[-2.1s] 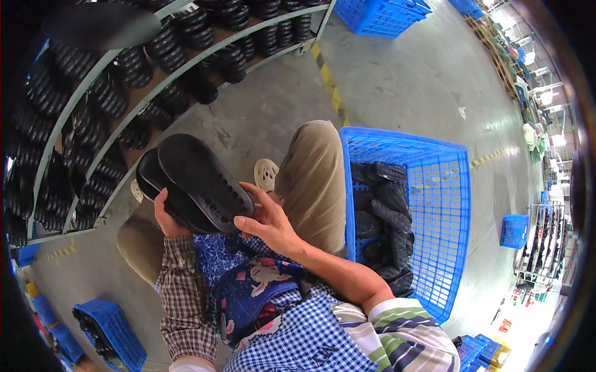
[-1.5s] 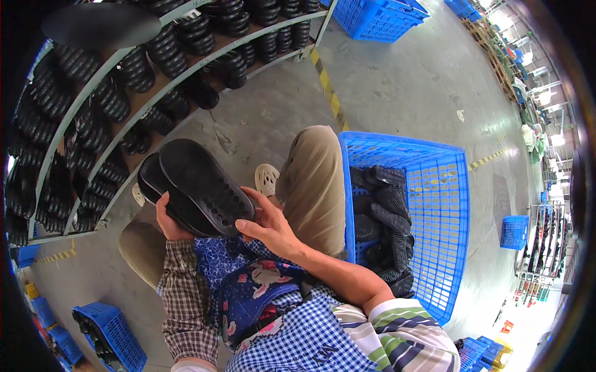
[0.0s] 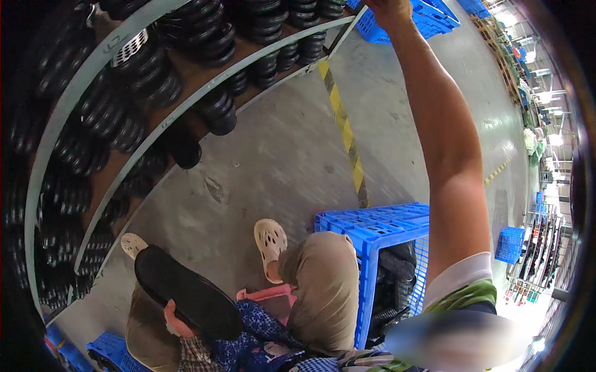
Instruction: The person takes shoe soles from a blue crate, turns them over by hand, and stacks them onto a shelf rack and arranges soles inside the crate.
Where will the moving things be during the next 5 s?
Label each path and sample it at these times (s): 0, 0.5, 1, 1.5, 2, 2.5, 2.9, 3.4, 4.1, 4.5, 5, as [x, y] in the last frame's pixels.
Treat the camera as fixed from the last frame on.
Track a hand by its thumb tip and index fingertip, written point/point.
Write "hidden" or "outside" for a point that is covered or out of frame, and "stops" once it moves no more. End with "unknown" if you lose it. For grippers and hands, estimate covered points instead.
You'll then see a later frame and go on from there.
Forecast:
black shoe sole: [188, 293] [186, 297] [189, 296] [199, 291] [226, 320] [230, 290] [225, 289] [223, 296] [228, 305] [216, 196] [179, 139]
black shoe sole: hidden hidden hidden [155, 292] [189, 308] [153, 291] [149, 293] [150, 289] [181, 296] [188, 295] [190, 296]
left hand: [167, 304]/[174, 290] [165, 313]/[173, 304] [171, 301]/[175, 292] [177, 304]/[184, 280] [204, 328]/[207, 303] [166, 312]/[176, 297] [168, 311]/[170, 297] [167, 307]/[173, 296] [178, 297]/[184, 296] [183, 300]/[188, 300] [190, 306]/[193, 299]
right hand: outside outside [357, 4]/[366, 5] [254, 313]/[249, 292] [212, 294]/[203, 256] [305, 296]/[299, 279] [288, 315]/[283, 299] [287, 318]/[282, 303] [285, 321]/[281, 320] [246, 221]/[247, 222] [215, 195]/[216, 197]

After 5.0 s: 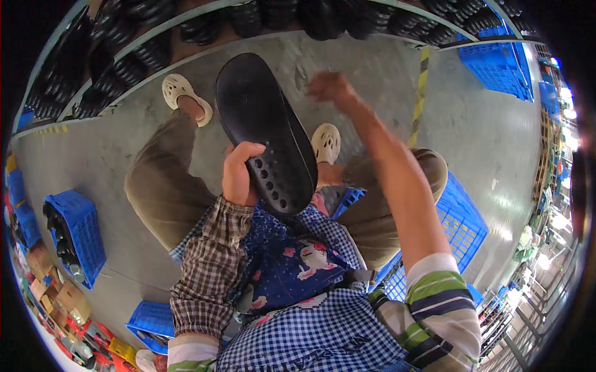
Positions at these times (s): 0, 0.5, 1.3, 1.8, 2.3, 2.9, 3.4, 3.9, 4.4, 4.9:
black shoe sole: [264, 135] [287, 147] [263, 126] [255, 94] hidden hidden hidden hidden hidden hidden
black shoe sole: [300, 139] hidden hidden [248, 119] [246, 108] [252, 103] [230, 110] [229, 110] [296, 126] [266, 137]
left hand: [256, 146]/[262, 141] [277, 166]/[280, 144] [257, 130]/[267, 121] [248, 124]/[242, 98] [249, 117]/[236, 97] [256, 116]/[244, 97] [230, 127]/[220, 102] [225, 137]/[225, 100] [202, 150]/[243, 117] [207, 117]/[223, 101]
right hand: [318, 75]/[313, 80] [332, 98]/[321, 93] [279, 197]/[289, 166] [300, 149]/[310, 120] unknown

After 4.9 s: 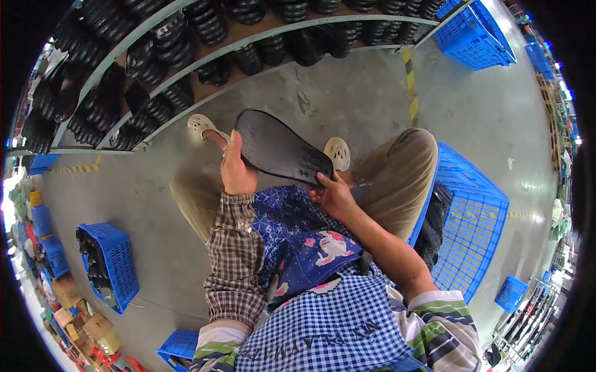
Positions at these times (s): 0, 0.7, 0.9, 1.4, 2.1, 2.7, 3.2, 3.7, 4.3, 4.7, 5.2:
black shoe sole: [282, 149] [270, 151] [278, 140] [274, 134] [283, 135] [289, 133] [297, 127] [260, 114] [207, 122] [206, 127] [212, 124]
left hand: [232, 133]/[242, 121] [240, 132]/[252, 126] [266, 134]/[270, 129] [272, 135]/[274, 129] [275, 137]/[277, 131] [283, 139]/[284, 132] [322, 150]/[324, 148] [291, 142]/[293, 133] [249, 151]/[236, 134] [247, 154]/[233, 138] [253, 154]/[237, 137]
right hand: [318, 174]/[318, 169] [307, 190]/[306, 191] [314, 181]/[312, 185] [305, 173]/[304, 164] [311, 172]/[310, 155] [315, 165]/[311, 151] [330, 156]/[326, 152] [323, 154]/[322, 142] [315, 183]/[316, 172] stops

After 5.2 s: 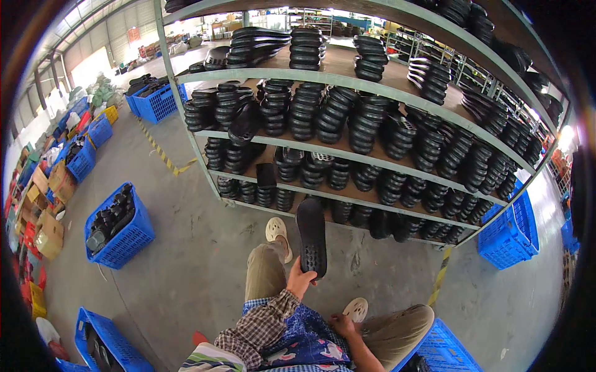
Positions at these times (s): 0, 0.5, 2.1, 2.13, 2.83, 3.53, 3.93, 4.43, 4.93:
black shoe sole: [312, 238] [266, 202] [192, 93] [196, 93] [205, 93] [198, 93] [204, 87] stops
left hand: [315, 272]/[311, 255] [281, 249]/[273, 227] [187, 84]/[190, 87] [186, 86]/[187, 87] [200, 86]/[199, 96] [193, 100]/[185, 100] [234, 131]/[232, 122] [296, 146]/[291, 130] [308, 138]/[283, 113]
right hand: [328, 320]/[331, 316] [327, 322]/[331, 317] [331, 325]/[336, 324] [330, 326]/[335, 324] [329, 325]/[334, 324] [323, 322]/[329, 321] [328, 322]/[330, 322] [329, 323]/[334, 322] [346, 232]/[352, 229]

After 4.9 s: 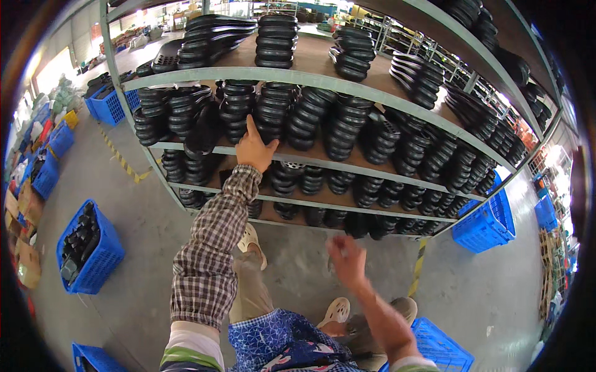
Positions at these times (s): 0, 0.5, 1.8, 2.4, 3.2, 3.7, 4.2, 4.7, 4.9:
stack of black shoe soles: [273, 112] [272, 111] [275, 103] [279, 100] [278, 83] [276, 89] [287, 87] [276, 97] [310, 79]
stack of black shoe soles: [309, 118] [308, 113] [308, 109] [310, 105] [302, 86] [300, 83] [314, 80] [299, 91] [335, 74]
left hand: [277, 143]/[248, 116] [277, 145]/[250, 120] [281, 134]/[252, 114] [282, 124]/[255, 106] [276, 112]/[257, 98] [275, 124]/[257, 115] [263, 121]/[248, 118] [254, 127]/[243, 127] [277, 114]/[267, 115]
right hand: [326, 247]/[332, 241] [286, 142]/[312, 143] [288, 132]/[315, 128] [289, 123]/[308, 121] [285, 112]/[298, 100] [293, 102]/[310, 93] [301, 106]/[313, 105] [303, 107]/[318, 106] [323, 104]/[332, 94]

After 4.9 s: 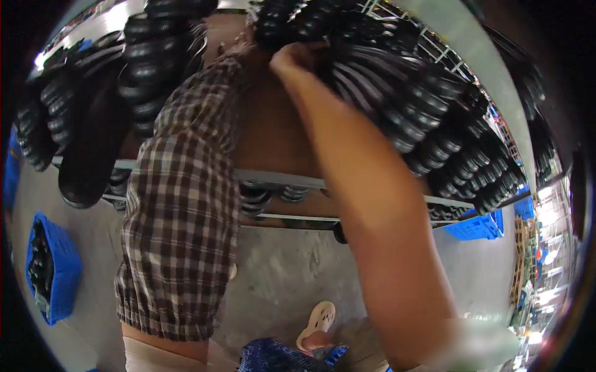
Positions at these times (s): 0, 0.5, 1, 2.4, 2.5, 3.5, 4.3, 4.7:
stack of black shoe soles: [274, 22] [268, 48] [268, 48] hidden hidden hidden hidden hidden
stack of black shoe soles: [315, 20] [299, 56] [299, 56] hidden hidden hidden hidden hidden
bunch of black shoe soles: hidden hidden hidden [335, 364] [335, 364] outside [338, 349] [324, 353]
left hand: [214, 82]/[201, 84] [224, 86]/[207, 91] [223, 275]/[215, 252] [236, 330]/[234, 318] [233, 329]/[232, 317] [225, 341]/[224, 335] [206, 336]/[204, 332] [216, 339]/[216, 335]
right hand: [286, 65]/[300, 51] [213, 169]/[214, 164] [428, 347]/[433, 340] outside outside outside/[324, 369] [334, 357]/[344, 349] [320, 361]/[333, 354]

